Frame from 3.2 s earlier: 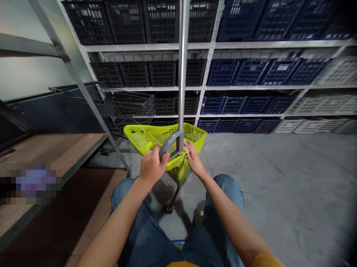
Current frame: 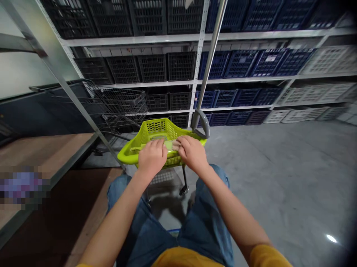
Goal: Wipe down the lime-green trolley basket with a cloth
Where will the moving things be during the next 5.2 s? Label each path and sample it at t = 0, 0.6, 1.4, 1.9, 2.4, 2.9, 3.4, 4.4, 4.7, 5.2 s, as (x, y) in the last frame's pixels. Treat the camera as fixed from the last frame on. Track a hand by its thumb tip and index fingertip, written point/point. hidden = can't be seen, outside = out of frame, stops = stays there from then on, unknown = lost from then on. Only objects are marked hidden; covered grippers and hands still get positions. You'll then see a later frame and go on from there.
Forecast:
beige cloth: (176, 145) (193, 137) (170, 145) (180, 141) (201, 134) (196, 136) (221, 122) (180, 148) (204, 134) (206, 146)
left hand: (162, 145)/(162, 140) (157, 158)/(148, 159) (174, 156)/(163, 155) (174, 157)/(163, 157) (173, 158)/(161, 157) (169, 158)/(159, 158) (171, 158)/(160, 158) stops
right hand: (182, 147)/(177, 141) (198, 138)/(192, 138) (173, 142)/(169, 141) (181, 137)/(180, 137) (205, 137)/(201, 132) (202, 146)/(196, 137) (224, 129)/(221, 129) (185, 150)/(178, 143) (209, 141)/(202, 134) (208, 150)/(208, 142)

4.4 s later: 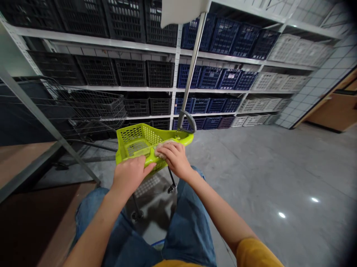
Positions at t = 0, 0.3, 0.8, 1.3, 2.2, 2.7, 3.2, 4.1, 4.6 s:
beige cloth: (162, 152) (184, 138) (186, 149) (185, 150) (169, 146) (172, 138) (171, 137) (178, 149) (174, 150)
left hand: (153, 163)/(141, 166) (155, 163)/(144, 166) (154, 164)/(143, 167) (156, 163)/(143, 167) (159, 163)/(147, 164) (159, 163)/(147, 165) (157, 164)/(144, 165) (160, 166)/(155, 158) (150, 167)/(142, 168)
right hand: (166, 153)/(159, 148) (188, 144)/(182, 137) (188, 152)/(188, 145) (184, 148)/(189, 149) (175, 147)/(166, 142) (163, 147)/(155, 145) (161, 149)/(153, 146) (177, 162)/(171, 154) (165, 168)/(160, 165)

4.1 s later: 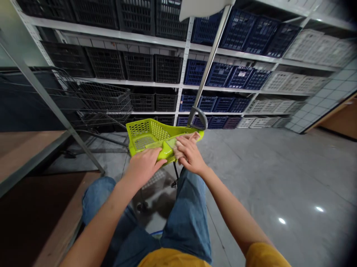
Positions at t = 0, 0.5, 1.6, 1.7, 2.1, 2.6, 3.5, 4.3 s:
lime-green shopping trolley: (156, 139) (155, 140) (146, 145) (146, 144) (145, 144) (147, 145) (148, 147) (136, 147)
beige cloth: (183, 145) (178, 146) (185, 130) (179, 136) (179, 131) (177, 155) (191, 148) (179, 151)
left hand: (164, 160)/(160, 152) (154, 161)/(146, 161) (160, 175)/(157, 164) (160, 175)/(155, 164) (162, 175)/(155, 162) (160, 175)/(155, 164) (169, 168)/(164, 162) (167, 163)/(169, 155)
right hand: (181, 158)/(175, 149) (169, 162)/(164, 160) (182, 139)/(174, 133) (179, 147)/(168, 141) (178, 136)/(170, 133) (175, 170)/(169, 163) (186, 155)/(186, 145) (171, 167)/(168, 163)

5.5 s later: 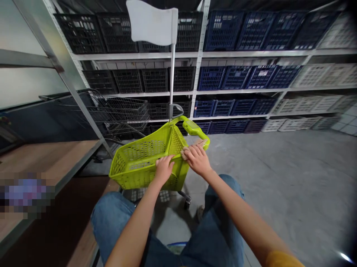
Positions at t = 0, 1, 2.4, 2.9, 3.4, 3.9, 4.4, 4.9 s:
lime-green shopping trolley: (155, 158) (156, 152) (156, 152) (157, 149) (160, 147) (162, 147) stops
beige cloth: (192, 149) (192, 142) (193, 149) (178, 151) (176, 149) (180, 151) (185, 149) (191, 146)
left hand: (172, 162)/(174, 157) (175, 156)/(176, 152) (170, 156)/(172, 150) (158, 160)/(159, 158) (159, 160)/(159, 157) (164, 159)/(166, 156) (162, 160)/(164, 157) (161, 161)/(164, 157)
right hand: (186, 157)/(183, 151) (187, 154)/(182, 151) (197, 151)/(194, 148) (169, 160)/(165, 154) (167, 158)/(162, 152) (181, 154)/(178, 153) (186, 152)/(182, 149) (190, 149)/(188, 146)

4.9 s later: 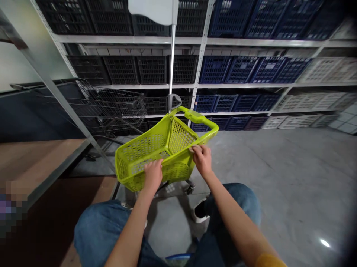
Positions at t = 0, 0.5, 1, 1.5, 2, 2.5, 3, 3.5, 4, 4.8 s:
beige cloth: (194, 148) (189, 153) (179, 161) (175, 159) (196, 151) (191, 165) (180, 163) (179, 163) (195, 157) (207, 143)
right hand: (194, 152)/(191, 148) (190, 156)/(186, 153) (182, 164)/(178, 159) (173, 168)/(166, 162) (196, 157)/(194, 152) (192, 169)/(189, 165) (182, 169)/(178, 165) (181, 169)/(177, 164) (196, 164)/(193, 158) (207, 149)/(205, 143)

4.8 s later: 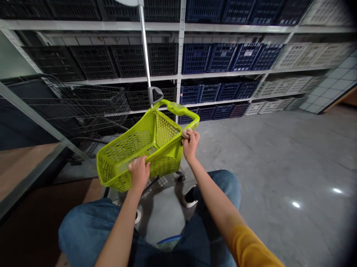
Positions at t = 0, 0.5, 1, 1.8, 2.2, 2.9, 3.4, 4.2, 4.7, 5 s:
lime-green shopping trolley: (144, 149) (145, 147) (145, 148) (145, 145) (145, 143) stops
beige cloth: (186, 134) (170, 154) (174, 161) (171, 163) (155, 172) (165, 169) (172, 166) (163, 159) (157, 155) (170, 152)
left hand: (148, 163)/(146, 158) (147, 163)/(146, 157) (142, 167)/(145, 156) (142, 168)/(141, 156) (144, 165)/(140, 155) (143, 165)/(143, 155) (153, 162)/(157, 152) (150, 158)/(151, 150) (144, 158)/(143, 149) (144, 158)/(145, 148)
right hand: (187, 139)/(185, 134) (170, 161)/(169, 155) (176, 163)/(175, 157) (172, 166)/(171, 160) (157, 174)/(152, 172) (165, 174)/(160, 171) (168, 172)/(163, 168) unknown

